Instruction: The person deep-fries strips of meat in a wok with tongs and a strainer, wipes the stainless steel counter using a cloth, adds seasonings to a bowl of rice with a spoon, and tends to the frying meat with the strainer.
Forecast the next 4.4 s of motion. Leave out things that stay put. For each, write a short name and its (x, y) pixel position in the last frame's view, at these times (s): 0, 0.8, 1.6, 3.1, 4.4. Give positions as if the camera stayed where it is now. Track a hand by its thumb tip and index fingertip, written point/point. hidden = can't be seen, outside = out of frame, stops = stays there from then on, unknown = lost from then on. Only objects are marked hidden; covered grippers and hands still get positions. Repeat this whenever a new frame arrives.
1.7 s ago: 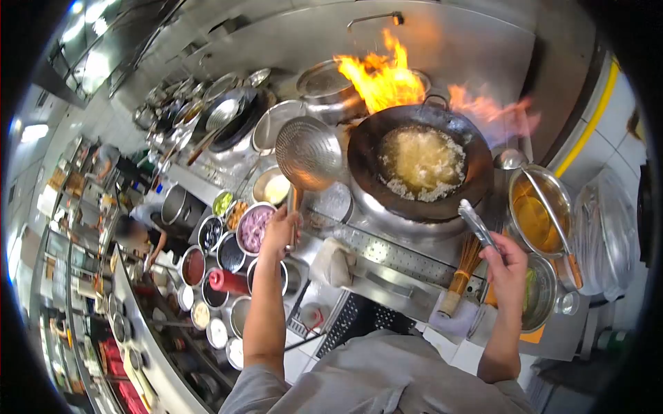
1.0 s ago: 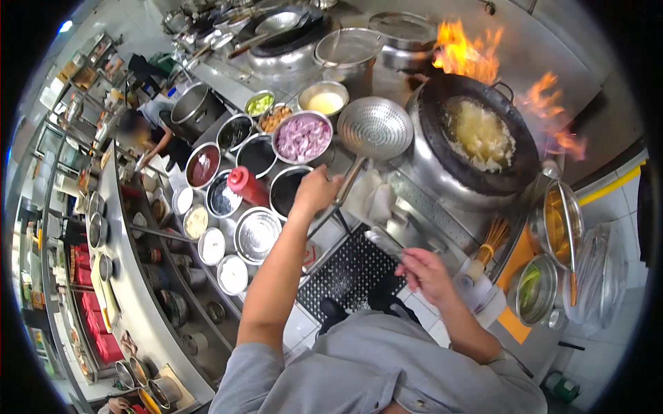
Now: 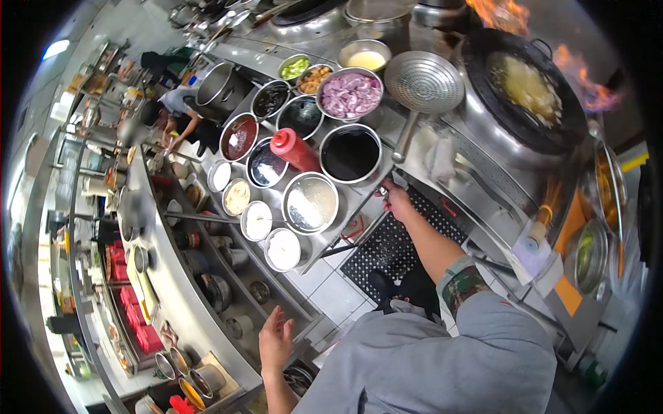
perforated metal skimmer: (424, 84) (424, 84) hidden (422, 71) (426, 68)
folded off-white towel: (433, 155) (433, 155) (433, 155) (433, 155) (423, 144)
left hand: (291, 322)/(278, 309) (242, 272)/(217, 257) (154, 367)/(151, 361) (379, 101)/(377, 110) (452, 166)/(437, 147)
right hand: (386, 181)/(379, 186) (433, 240)/(434, 243) (270, 332)/(251, 314) (401, 133)/(395, 135) (528, 211)/(529, 207)

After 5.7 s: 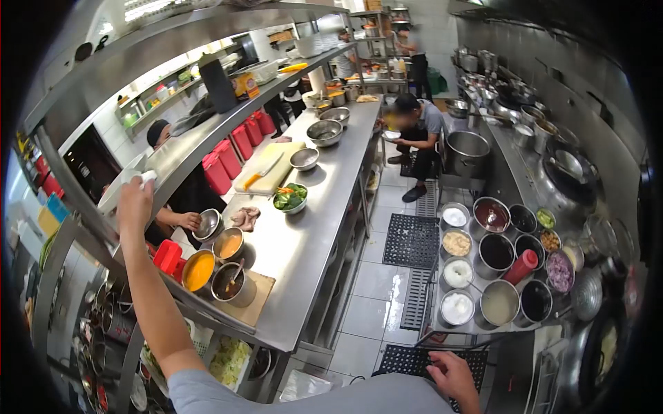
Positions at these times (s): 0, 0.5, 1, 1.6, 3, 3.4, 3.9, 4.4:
left hand: (144, 185)/(138, 181) (156, 170)/(145, 167) (145, 168)/(122, 161) (142, 168)/(119, 162) (144, 170)/(133, 168) (137, 163)/(124, 162) (131, 164)/(116, 165) (135, 160)/(119, 165)
right hand: (429, 369)/(433, 356) (398, 336)/(394, 322) (465, 164)/(419, 152) (417, 160)/(391, 152) (335, 213)/(340, 208) (325, 187)/(328, 177) stops

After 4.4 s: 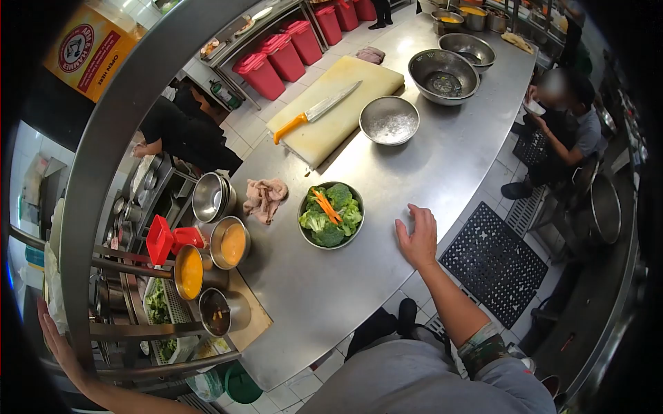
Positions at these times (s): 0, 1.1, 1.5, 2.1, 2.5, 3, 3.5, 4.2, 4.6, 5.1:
pink wiping cloth: (265, 199) (265, 199) (265, 199) (265, 199) (265, 199) (263, 205) (296, 273) (278, 233) (299, 230) (299, 230)
left hand: (44, 315)/(39, 298) (47, 310)/(40, 296) (47, 309)/(40, 296) (46, 310)/(37, 298) (47, 309)/(38, 297) (44, 311)/(39, 301) (51, 343)/(42, 323) (52, 330)/(43, 306) (48, 323)/(37, 296) unknown
right hand: (401, 223)/(411, 207) (230, 26)/(234, 18) (248, 42)/(252, 43) (359, 196)/(361, 193) (361, 182)/(365, 173) (254, 192)/(243, 182) (286, 296)/(279, 284) (250, 280)/(238, 256) (250, 391)/(244, 377) unknown

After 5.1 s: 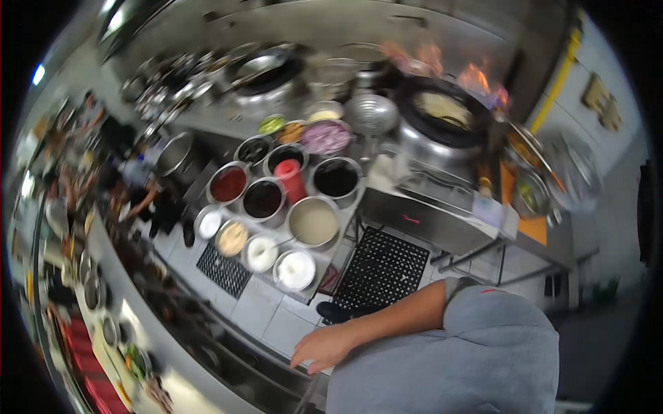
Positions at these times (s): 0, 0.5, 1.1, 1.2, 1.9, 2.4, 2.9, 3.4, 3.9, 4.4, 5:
wire mesh strainer: (334, 73) (334, 73) (385, 44) (429, 49) (468, 99) (467, 100) (481, 91) (456, 88) (456, 83) (461, 78) (451, 76)

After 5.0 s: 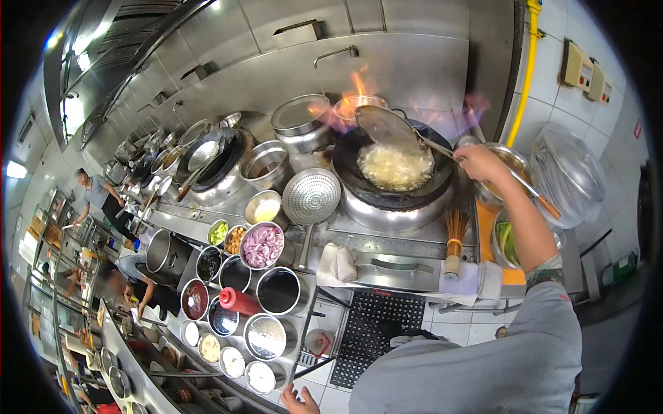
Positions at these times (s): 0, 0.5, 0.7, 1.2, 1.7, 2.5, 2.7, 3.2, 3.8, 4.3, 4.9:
wire mesh strainer: (387, 128) (397, 117) (395, 143) (392, 162) stops
left hand: (304, 390)/(292, 386) (308, 402)/(295, 398) (311, 395)/(299, 391) outside outside outside outside outside outside outside outside
right hand: (467, 165)/(457, 161) (475, 161)/(466, 154) (461, 187)/(457, 177) (367, 371)/(357, 364) (394, 337)/(396, 334) (358, 345)/(361, 345) (345, 355)/(350, 354) (329, 371)/(332, 367) (386, 200)/(394, 198) (389, 200)/(398, 198) (383, 208)/(389, 188)

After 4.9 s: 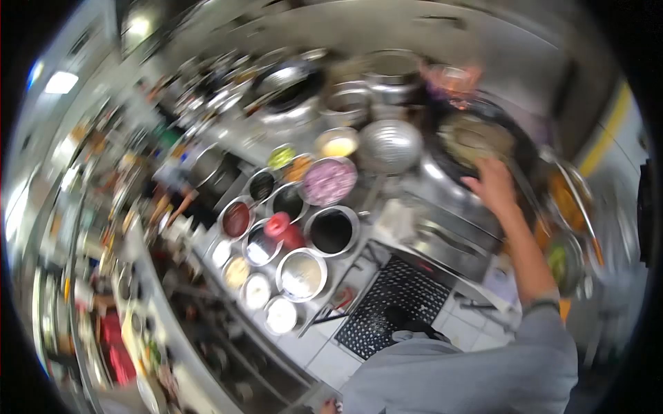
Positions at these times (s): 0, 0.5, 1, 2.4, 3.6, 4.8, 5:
left hand: (332, 393)/(334, 394) outside unknown
right hand: (468, 181)/(478, 164) (323, 373)/(315, 363) outside/(296, 410) (192, 373)/(187, 371) stops

